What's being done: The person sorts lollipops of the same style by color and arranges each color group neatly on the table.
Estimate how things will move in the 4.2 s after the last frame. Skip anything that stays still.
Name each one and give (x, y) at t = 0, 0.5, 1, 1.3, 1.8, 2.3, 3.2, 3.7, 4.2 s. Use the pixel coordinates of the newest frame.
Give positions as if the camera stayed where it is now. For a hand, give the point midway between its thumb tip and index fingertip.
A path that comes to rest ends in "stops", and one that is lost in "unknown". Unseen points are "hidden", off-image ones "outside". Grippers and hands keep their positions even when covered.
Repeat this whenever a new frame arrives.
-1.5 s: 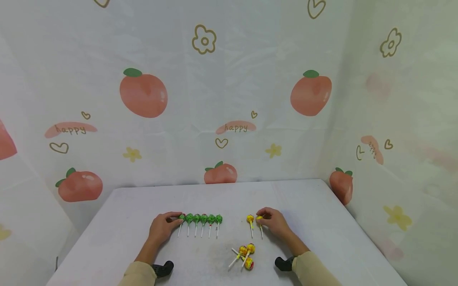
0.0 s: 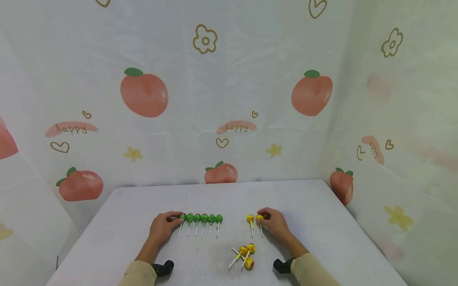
yellow lollipop: (250, 250) (250, 250) (250, 250) (250, 250) (250, 250) (250, 250) (250, 251) (253, 246) (261, 232)
right hand: (255, 220) (254, 219) (255, 217) (256, 214) (251, 221) (249, 240) (247, 251) (250, 245) (259, 231)

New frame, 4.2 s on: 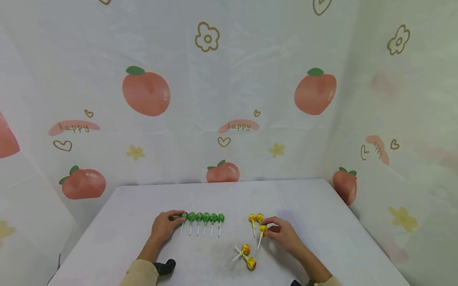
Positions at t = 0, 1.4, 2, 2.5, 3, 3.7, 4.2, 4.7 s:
yellow lollipop: (263, 232) (272, 219) (268, 220) stops
right hand: (261, 231) (269, 217) (266, 218) (267, 217) (267, 217) (266, 219) (266, 218) (267, 211)

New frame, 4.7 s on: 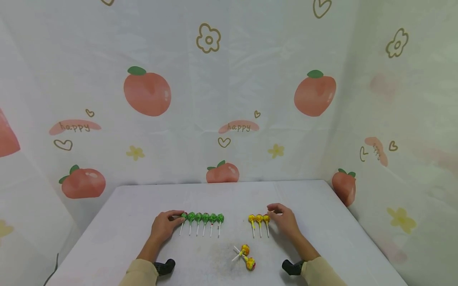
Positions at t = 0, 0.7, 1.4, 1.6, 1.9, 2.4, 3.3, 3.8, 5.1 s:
yellow lollipop: (243, 252) (243, 252) (243, 252) (243, 251) (243, 251) (243, 249) (247, 229) (257, 216) (273, 214)
right hand: (267, 212) (246, 227) (240, 246) (240, 248) (240, 251) (239, 251) (246, 228) (255, 215) (271, 210)

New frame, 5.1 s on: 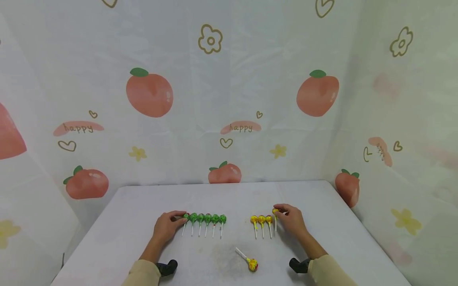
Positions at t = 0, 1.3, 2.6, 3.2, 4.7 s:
right hand: (273, 211) (274, 220) (271, 212) (254, 229) (241, 264)

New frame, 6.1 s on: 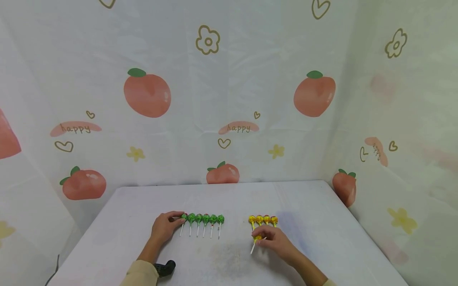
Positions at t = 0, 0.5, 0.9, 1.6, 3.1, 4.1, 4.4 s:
yellow lollipop: (257, 240) (260, 236) (265, 228) (279, 218) (282, 222) stops
right hand: (252, 241) (256, 237) (262, 228) (277, 216) (280, 221) stops

